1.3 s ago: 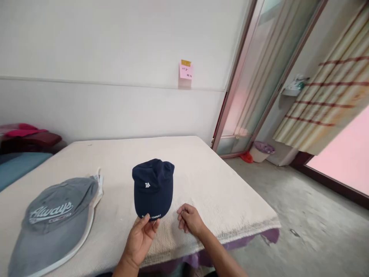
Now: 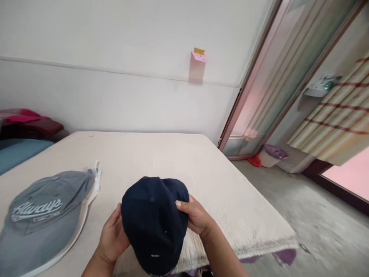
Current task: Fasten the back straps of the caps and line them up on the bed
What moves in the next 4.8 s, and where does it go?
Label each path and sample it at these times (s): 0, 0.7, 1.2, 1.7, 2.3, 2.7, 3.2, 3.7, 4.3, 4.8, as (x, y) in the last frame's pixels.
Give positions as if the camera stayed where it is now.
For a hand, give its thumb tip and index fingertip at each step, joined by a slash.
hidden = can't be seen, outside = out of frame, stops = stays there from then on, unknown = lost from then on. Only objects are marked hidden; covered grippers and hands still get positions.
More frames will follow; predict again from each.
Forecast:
navy blue baseball cap: (156, 222) (160, 244) (165, 237) (166, 243) (166, 247) (165, 247) (165, 247) (165, 248) stops
left hand: (125, 206)/(135, 204) (150, 216)/(155, 212) (157, 207)/(159, 197) (156, 200)/(160, 200) (159, 204)/(160, 201) (157, 203)/(157, 204) (158, 205)/(158, 205) (156, 205)/(156, 203) stops
right hand: (176, 205)/(170, 195) (179, 209)/(175, 204) (188, 182)/(183, 185) (184, 185)/(179, 190) (177, 190)/(179, 196) (169, 200)/(170, 206) (167, 213)/(166, 214) (171, 198)/(174, 202) (167, 204)/(169, 209) (169, 199)/(172, 205)

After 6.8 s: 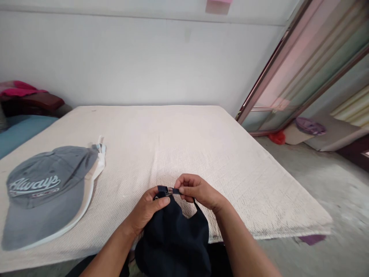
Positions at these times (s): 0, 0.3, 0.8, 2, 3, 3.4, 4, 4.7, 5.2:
navy blue baseball cap: (173, 239) (173, 239) (174, 240) (174, 244) (174, 245) (174, 244) (175, 245) (175, 244) (174, 219)
left hand: (170, 197)/(171, 195) (172, 200)/(173, 199) (168, 196)/(169, 198) (173, 201)/(173, 199) (173, 203)/(176, 203) (172, 201)/(178, 200) (172, 203)/(173, 198) (171, 195)/(177, 199) (155, 185)/(164, 186)
right hand: (179, 190)/(177, 189) (178, 192)/(175, 190) (177, 190)/(179, 190) (173, 198)/(172, 193) (175, 199)/(173, 192) (176, 194)/(173, 190) (176, 193)/(174, 190) (171, 198)/(172, 196) (190, 173)/(189, 172)

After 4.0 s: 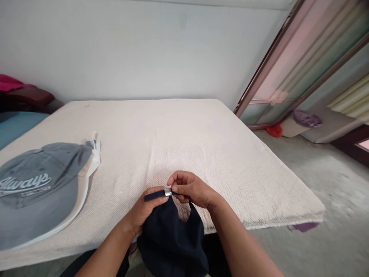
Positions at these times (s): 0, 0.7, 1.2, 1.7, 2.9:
navy blue baseball cap: (172, 239) (172, 238) (171, 213) (146, 174) (230, 122)
left hand: (169, 197)/(169, 193) (168, 189)/(174, 193) (151, 181)/(161, 181) (123, 170)/(126, 159) (157, 173)/(160, 171)
right hand: (172, 188)/(171, 185) (167, 193)/(168, 191) (186, 167)/(186, 166) (188, 170)/(181, 179) (250, 129)/(247, 129)

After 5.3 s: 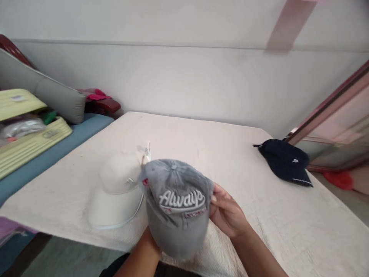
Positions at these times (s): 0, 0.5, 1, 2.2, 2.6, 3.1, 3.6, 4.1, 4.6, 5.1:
gray "Always" baseball cap: (177, 206) (198, 227) (220, 249) (232, 259) (232, 260) (231, 261) (233, 264) stops
right hand: (209, 196)/(203, 185) (233, 260)/(225, 250) (248, 217)/(233, 211) (246, 205)/(239, 212) (235, 213)/(233, 218) (234, 214)/(234, 223) (237, 217)/(235, 227) (237, 213)/(237, 223) stops

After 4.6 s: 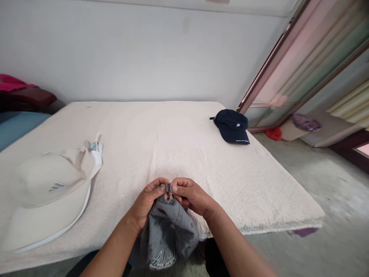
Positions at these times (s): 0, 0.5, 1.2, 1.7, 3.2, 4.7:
left hand: (167, 187)/(167, 184) (164, 192)/(167, 190) (170, 193)/(169, 193) (168, 189)/(166, 189) (168, 190)/(166, 188) (168, 194)/(170, 192)

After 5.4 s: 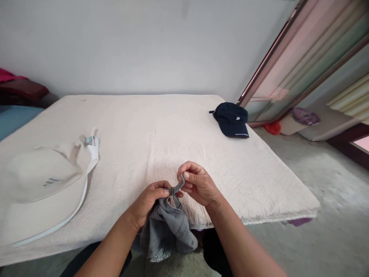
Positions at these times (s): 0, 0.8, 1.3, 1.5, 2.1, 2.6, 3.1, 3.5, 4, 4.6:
gray "Always" baseball cap: (168, 227) (169, 212) (173, 226) stops
left hand: (170, 192)/(170, 191) (154, 179)/(154, 179) (166, 189)/(165, 188) (171, 194)/(170, 191) (171, 190)/(170, 188) (173, 190)/(169, 189) (175, 193)/(171, 193) (174, 190)/(172, 190) (172, 188)/(170, 189) (171, 190)/(168, 191)
right hand: (183, 175)/(182, 172) (182, 176)/(179, 183) (177, 175)/(175, 175) (180, 181)/(175, 179) (179, 179)/(179, 179) (174, 188)/(178, 190) (174, 193)/(180, 194) (173, 190)/(179, 191) (170, 189)/(176, 191) (172, 195)/(170, 187)

